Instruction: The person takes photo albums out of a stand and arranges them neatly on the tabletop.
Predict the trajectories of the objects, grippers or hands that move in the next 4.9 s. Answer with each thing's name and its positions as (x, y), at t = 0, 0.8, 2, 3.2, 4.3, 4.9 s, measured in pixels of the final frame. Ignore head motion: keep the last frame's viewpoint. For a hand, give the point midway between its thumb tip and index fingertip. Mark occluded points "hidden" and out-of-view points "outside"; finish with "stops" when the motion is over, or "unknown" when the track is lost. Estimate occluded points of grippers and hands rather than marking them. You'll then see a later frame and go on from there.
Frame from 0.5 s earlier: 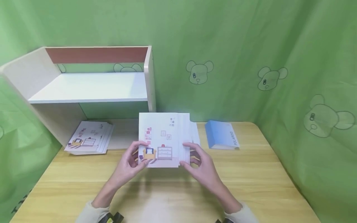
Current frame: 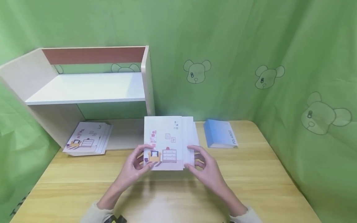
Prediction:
white photo album with room illustration: (169, 143) (180, 143) (194, 141) (210, 146) (225, 151) (234, 158)
left hand: (163, 155) (174, 154) (188, 152) (203, 155) (218, 159) (227, 164)
right hand: (195, 156) (206, 155) (220, 153) (236, 155) (252, 159) (262, 165)

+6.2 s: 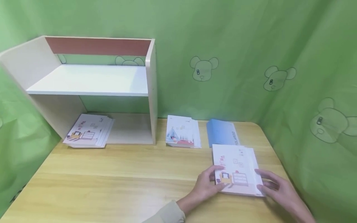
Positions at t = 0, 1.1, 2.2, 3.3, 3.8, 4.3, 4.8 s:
left hand: (233, 175) (232, 174) (232, 175) (224, 173) (214, 167) (200, 162) (184, 155)
right hand: (264, 176) (261, 176) (261, 179) (260, 167) (253, 161) (244, 158) (233, 155)

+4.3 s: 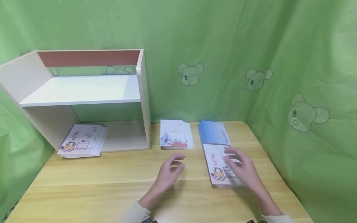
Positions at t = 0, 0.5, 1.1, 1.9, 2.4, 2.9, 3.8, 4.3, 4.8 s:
left hand: (193, 160) (178, 155) (159, 150) (129, 147) (118, 142) (102, 139) (81, 141) (76, 145) (73, 145)
right hand: (233, 153) (223, 151) (209, 149) (184, 151) (169, 150) (153, 149) (132, 149) (119, 153) (113, 152)

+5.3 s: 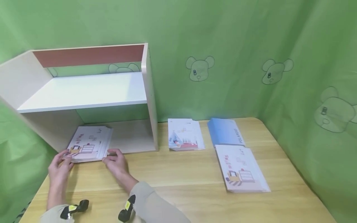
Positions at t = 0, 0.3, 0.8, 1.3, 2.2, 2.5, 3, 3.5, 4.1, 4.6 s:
white photo album with room illustration: (89, 143) (90, 143) (90, 144) (91, 146) (92, 150) (96, 149) (102, 149) (108, 149) (111, 151) (115, 151)
left hand: (80, 151) (81, 152) (82, 151) (86, 152) (86, 157) (89, 156) (95, 158) (101, 158) (105, 161) (109, 161)
right hand: (114, 154) (114, 154) (114, 152) (114, 155) (118, 158) (122, 156) (129, 156) (134, 156) (138, 158) (142, 159)

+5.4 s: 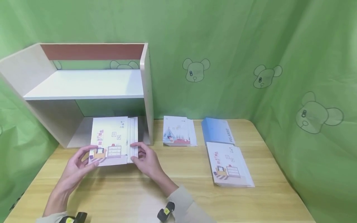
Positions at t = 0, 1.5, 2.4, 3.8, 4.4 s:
white photo album with room illustration: (114, 141) (137, 152) (158, 155) (181, 158) (181, 164)
left hand: (108, 154) (130, 166) (152, 167) (173, 169) (176, 175)
right hand: (141, 151) (162, 166) (184, 169) (206, 172) (207, 175)

